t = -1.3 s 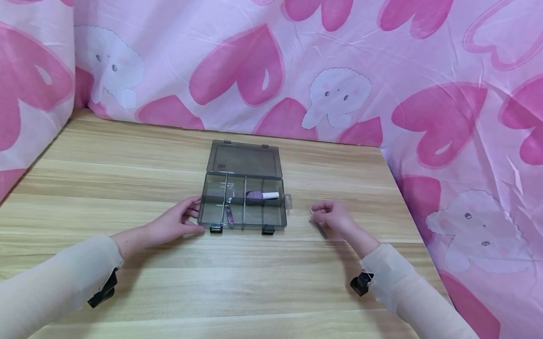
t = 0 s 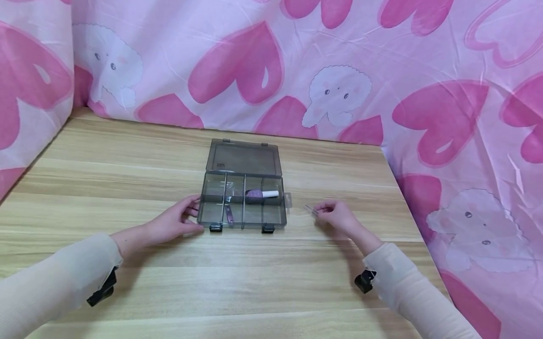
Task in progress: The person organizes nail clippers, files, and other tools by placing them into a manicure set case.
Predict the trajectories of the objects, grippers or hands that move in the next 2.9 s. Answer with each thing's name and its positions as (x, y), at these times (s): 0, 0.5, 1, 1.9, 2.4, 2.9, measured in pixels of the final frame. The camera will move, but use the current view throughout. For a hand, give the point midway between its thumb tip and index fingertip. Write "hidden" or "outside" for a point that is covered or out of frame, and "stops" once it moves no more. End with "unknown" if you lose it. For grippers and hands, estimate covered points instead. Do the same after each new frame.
small metal tweezers: (313, 210) (308, 205) (298, 200) (268, 202) (262, 206) (261, 210)
right hand: (318, 215) (317, 210) (307, 205) (277, 206) (270, 209) (265, 211)

